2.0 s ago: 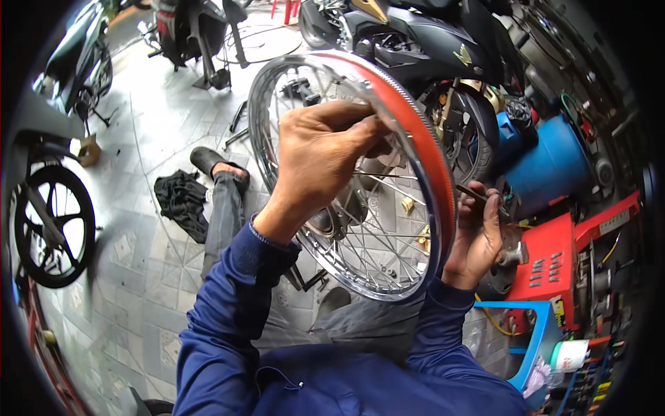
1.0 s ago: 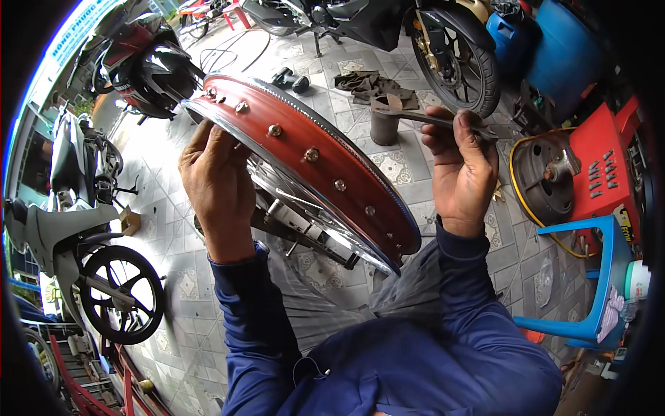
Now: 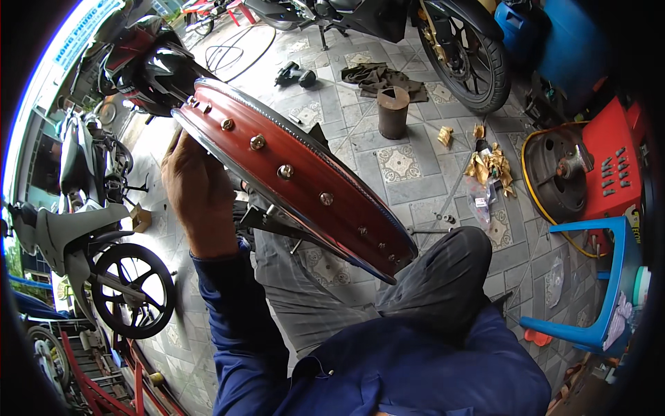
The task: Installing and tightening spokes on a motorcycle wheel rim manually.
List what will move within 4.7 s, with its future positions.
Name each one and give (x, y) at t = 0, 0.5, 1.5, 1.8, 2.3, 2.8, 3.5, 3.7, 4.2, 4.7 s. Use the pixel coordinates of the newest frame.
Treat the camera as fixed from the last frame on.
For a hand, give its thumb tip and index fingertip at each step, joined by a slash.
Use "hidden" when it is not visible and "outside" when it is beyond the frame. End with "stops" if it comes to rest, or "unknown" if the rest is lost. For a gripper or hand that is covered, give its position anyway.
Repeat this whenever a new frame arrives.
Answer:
spoked motorcycle wheel with chrome and red rim: (296, 179) (298, 173) (284, 192) (294, 182) (300, 177) (308, 171) (303, 176) (308, 170) (314, 167) (309, 170)
left hand: (189, 129)/(201, 110) (213, 118)/(210, 109) (205, 98)/(209, 95) (214, 90)/(213, 94) (234, 102)/(235, 105) (239, 106)/(237, 113) (391, 248)/(383, 230) (395, 240)/(387, 228) (401, 237)/(407, 221) (403, 237)/(403, 220)
right hand: (456, 243)/(465, 240) (462, 227)/(471, 223) (380, 285)/(402, 193) (313, 209)/(337, 105) (258, 131)/(292, 59) (427, 265)/(425, 248) (426, 239)/(440, 221) (443, 224)/(464, 205) (444, 226)/(459, 192) (427, 240)/(446, 197)

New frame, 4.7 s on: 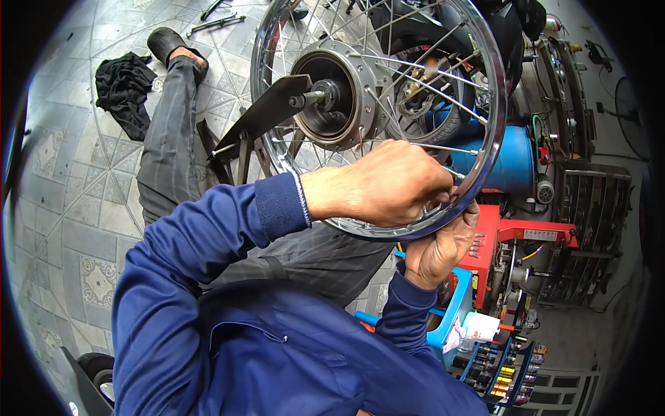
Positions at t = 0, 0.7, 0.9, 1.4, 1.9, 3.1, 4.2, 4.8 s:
left hand: (428, 201)/(436, 191) (429, 206)/(437, 195) (424, 202)/(431, 197) (423, 213)/(420, 219) (419, 210)/(404, 220) (392, 200)/(403, 189) (416, 212)/(421, 206) (406, 213)/(396, 220)
right hand: (446, 211)/(465, 193) (443, 213)/(464, 194) (442, 215)/(460, 191) (445, 224)/(453, 199) (418, 220)/(437, 209) (402, 230)/(411, 210) (426, 231)/(429, 210) (410, 234)/(412, 216)

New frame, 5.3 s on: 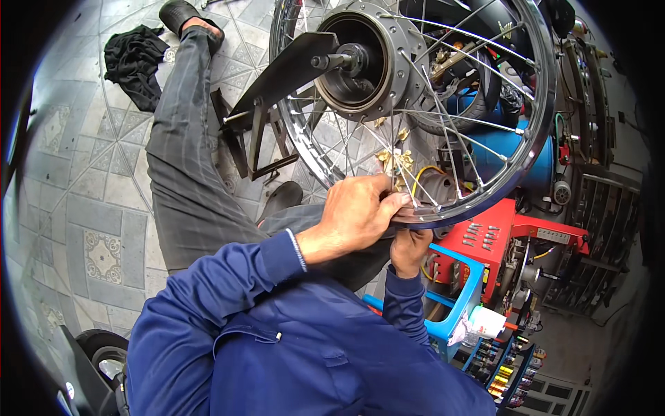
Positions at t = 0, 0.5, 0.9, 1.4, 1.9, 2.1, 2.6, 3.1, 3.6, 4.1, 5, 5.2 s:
spoked motorcycle wheel with chrome and red rim: (390, 68) (390, 70) (388, 69) (389, 70) (384, 77) (374, 76) (383, 80) (415, 75) (478, 75) (493, 86) (491, 91) (487, 89)
left hand: (400, 196)/(382, 200) (383, 198)/(372, 195) (374, 199)/(368, 195) (380, 200)/(371, 198) (366, 194)/(359, 191) (367, 198)/(359, 193) (410, 198)/(397, 201) (455, 165)/(443, 156) (470, 74)/(503, 69) (458, 68)/(485, 54) (469, 76)/(487, 50) (461, 73)/(481, 57)
right hand: (398, 217)/(396, 204) (417, 189)/(401, 170) (401, 200)/(386, 174) (397, 208)/(383, 175) (394, 192)/(387, 175) (358, 227)/(370, 192) (391, 224)/(407, 196) (460, 191)/(481, 172) (514, 134)/(529, 106) (525, 124)/(545, 101) (518, 128)/(542, 104) (518, 128)/(542, 105)

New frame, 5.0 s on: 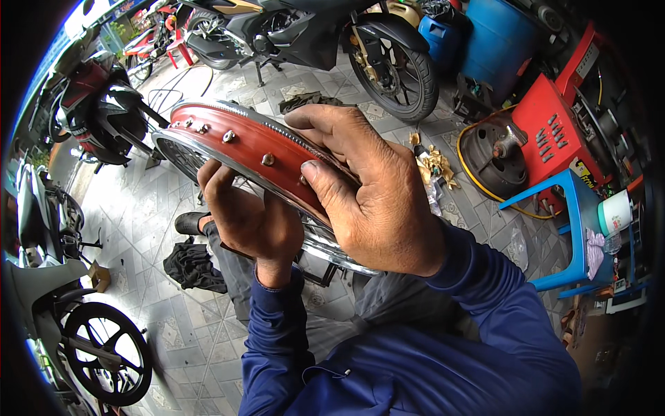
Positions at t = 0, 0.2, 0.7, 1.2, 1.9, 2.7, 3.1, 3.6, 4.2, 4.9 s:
spoked motorcycle wheel with chrome and red rim: (268, 185) (269, 185) (261, 191) (265, 197) (274, 190) (290, 168) (276, 195) (285, 183) stops
left hand: (275, 168)/(243, 160) (276, 167)/(254, 159) (306, 187)/(283, 180) (346, 196)/(329, 176) (340, 198)/(314, 184) (317, 226)/(286, 215) (366, 230)/(347, 215) (382, 193)/(388, 187) (373, 196)/(389, 208) (388, 202)/(392, 201)
right hand: (315, 165)/(296, 119) (315, 165)/(298, 118) (344, 194)/(339, 141) (392, 183)/(390, 128) (411, 202)/(414, 144) (421, 190)/(421, 136) (410, 198)/(403, 163) (417, 202)/(412, 174) stops

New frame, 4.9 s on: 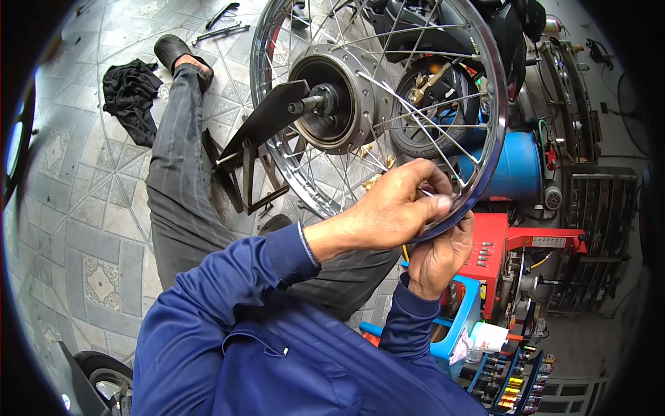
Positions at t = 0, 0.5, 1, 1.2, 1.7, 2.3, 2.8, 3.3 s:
left hand: (441, 198)/(436, 199) (445, 189)/(440, 204) (446, 189)/(438, 201) (445, 196)/(438, 205) (448, 189)/(436, 205) (446, 188)/(437, 202) (441, 192)/(434, 192) (453, 181)/(449, 187)

